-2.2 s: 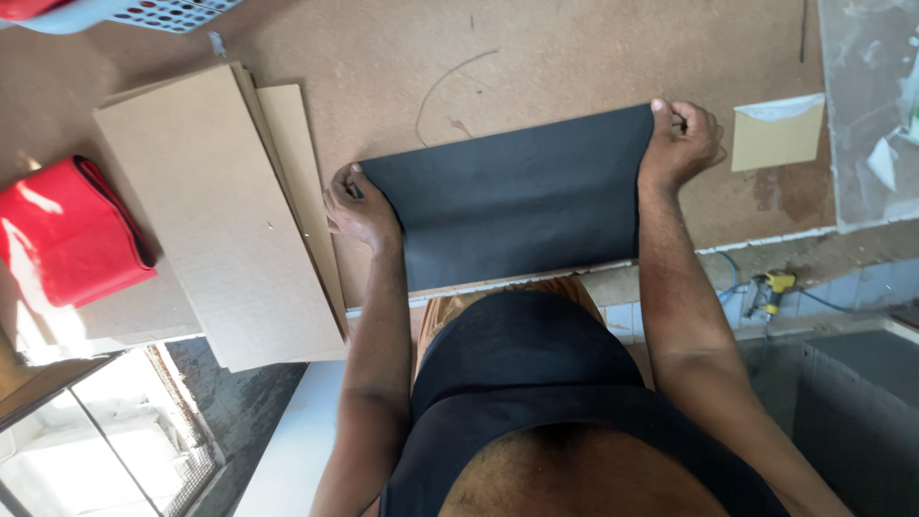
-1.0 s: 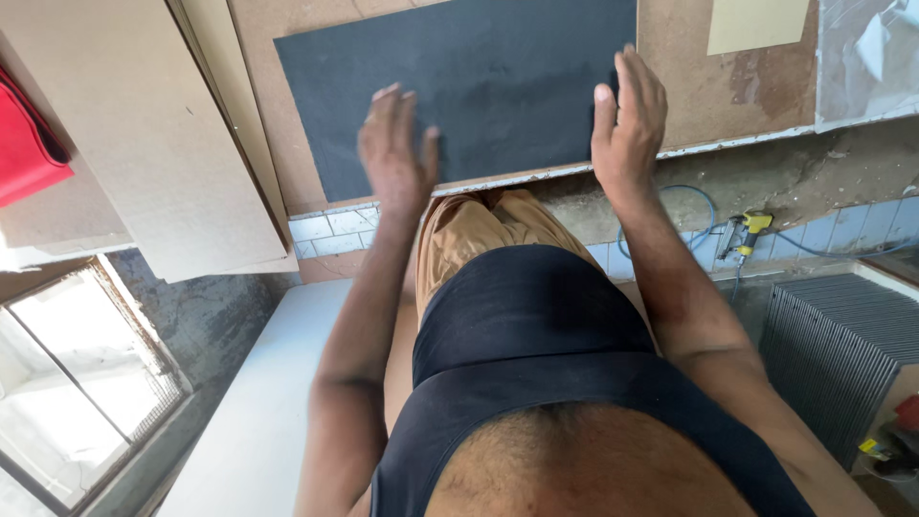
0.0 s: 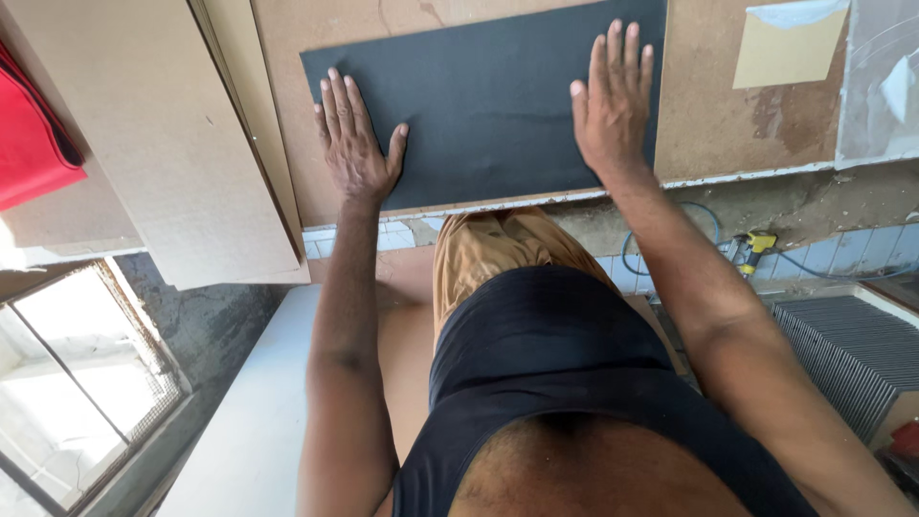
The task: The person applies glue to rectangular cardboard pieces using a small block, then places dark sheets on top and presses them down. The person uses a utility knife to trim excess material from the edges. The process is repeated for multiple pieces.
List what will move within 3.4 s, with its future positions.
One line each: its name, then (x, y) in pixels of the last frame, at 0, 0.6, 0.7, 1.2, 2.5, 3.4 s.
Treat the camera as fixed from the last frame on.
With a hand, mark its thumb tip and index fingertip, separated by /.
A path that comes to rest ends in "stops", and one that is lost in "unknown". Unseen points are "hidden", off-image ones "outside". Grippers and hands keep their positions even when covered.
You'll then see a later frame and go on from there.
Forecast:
left hand: (405, 120)/(345, 78) (402, 120)/(343, 76) (400, 119)/(342, 77) (399, 114)/(343, 69) (500, 159)/(475, 100) (369, 196)/(318, 169)
right hand: (567, 85)/(593, 39) (554, 115)/(624, 48) (516, 121)/(584, 50) (568, 51)/outside (601, 111)/(684, 74) (325, 179)/(295, 100)

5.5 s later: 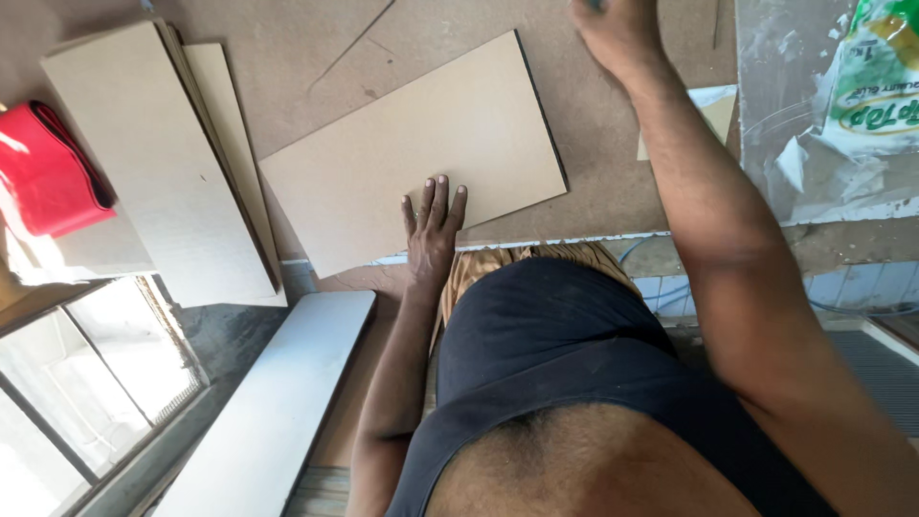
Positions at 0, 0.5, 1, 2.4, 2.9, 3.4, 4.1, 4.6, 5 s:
rectangular cardboard piece: (419, 151) (407, 175) (407, 173) (478, 205) (479, 270) (274, 270) (365, 209) (352, 226) (351, 226)
teal and red utility knife: (593, 4) (532, 84) (522, 74) (669, 242) (674, 227) (727, 244) (545, 220) (333, 123) (340, 123)
left hand: (458, 223)/(461, 186) (508, 167)/(483, 75) (510, 167)/(485, 71) (473, 185)/(429, 151) (409, 296)/(389, 256) (226, 316)/(239, 310) (381, 186)/(304, 157) (393, 217)/(319, 166) (391, 218)/(324, 169)
right hand: (599, 6)/(596, 2) (529, 96)/(534, 67) (522, 83)/(520, 52) (654, 240)/(670, 221) (629, 256)/(653, 240) (725, 272)/(737, 257) (531, 238)/(541, 223) (322, 129)/(325, 114) (328, 130)/(335, 116)

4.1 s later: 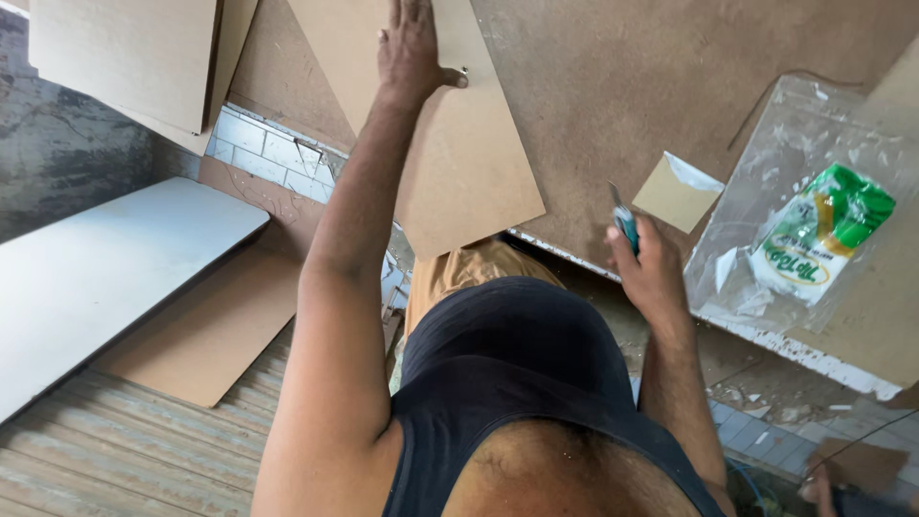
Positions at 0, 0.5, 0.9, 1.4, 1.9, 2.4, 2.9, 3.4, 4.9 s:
rectangular cardboard piece: (431, 93) (409, 98) (405, 98) (449, 100) (447, 94) (446, 84) (514, 41) (876, 26) hidden
teal and red utility knife: (625, 224) outside outside (516, 88) (596, 300) (624, 187) (624, 205) (571, 192) (571, 192)
left hand: (464, 86)/outside (456, 122)/(428, 11) (449, 123)/(427, 19) (474, 104)/(446, 15) unknown
right hand: (610, 230)/(618, 224) outside outside (513, 92)/(509, 59) (589, 294)/(595, 266) (610, 196)/(629, 166) (611, 182)/(676, 155) outside outside

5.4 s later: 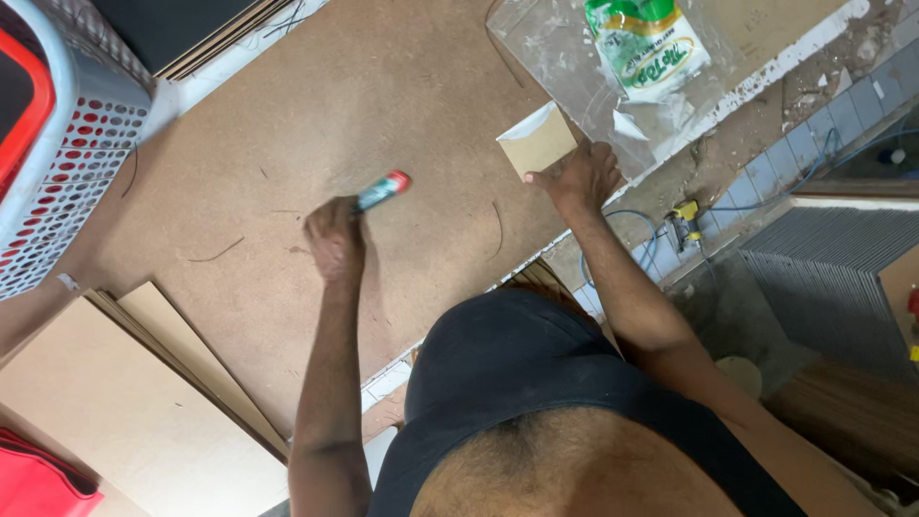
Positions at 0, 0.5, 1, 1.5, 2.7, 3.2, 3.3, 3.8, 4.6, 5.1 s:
teal and red utility knife: (379, 191) (218, 166) (218, 166) (218, 166) (218, 166) hidden hidden hidden hidden hidden
small tan glue spreader card: (537, 141) (538, 140) (719, 104) (594, 167) (536, 242) (556, 231) (560, 231) (487, 257) (428, 245) (423, 303)
rectangular cardboard piece: (136, 424) (136, 424) (136, 424) (136, 424) (53, 473) (89, 471) (209, 355) (373, 246) (395, 234) (375, 245)
left hand: (362, 212)/(353, 200) (504, 271)/(506, 236) (449, 423)/(430, 409) (427, 382)/(418, 377) (154, 463)/(117, 451) (130, 499)/(120, 490) (241, 430)/(235, 416) (357, 320)/(347, 307) (306, 291)/(273, 260) (305, 292)/(271, 262)
right hand: (527, 183)/(575, 143) (571, 162)/(576, 147) (732, 126)/(748, 103) (636, 171)/(618, 160) (534, 275)/(522, 260) (550, 278)/(535, 259) (547, 287)/(536, 260) (488, 293)/(479, 285) (413, 290)/(408, 274) (410, 331)/(404, 324)

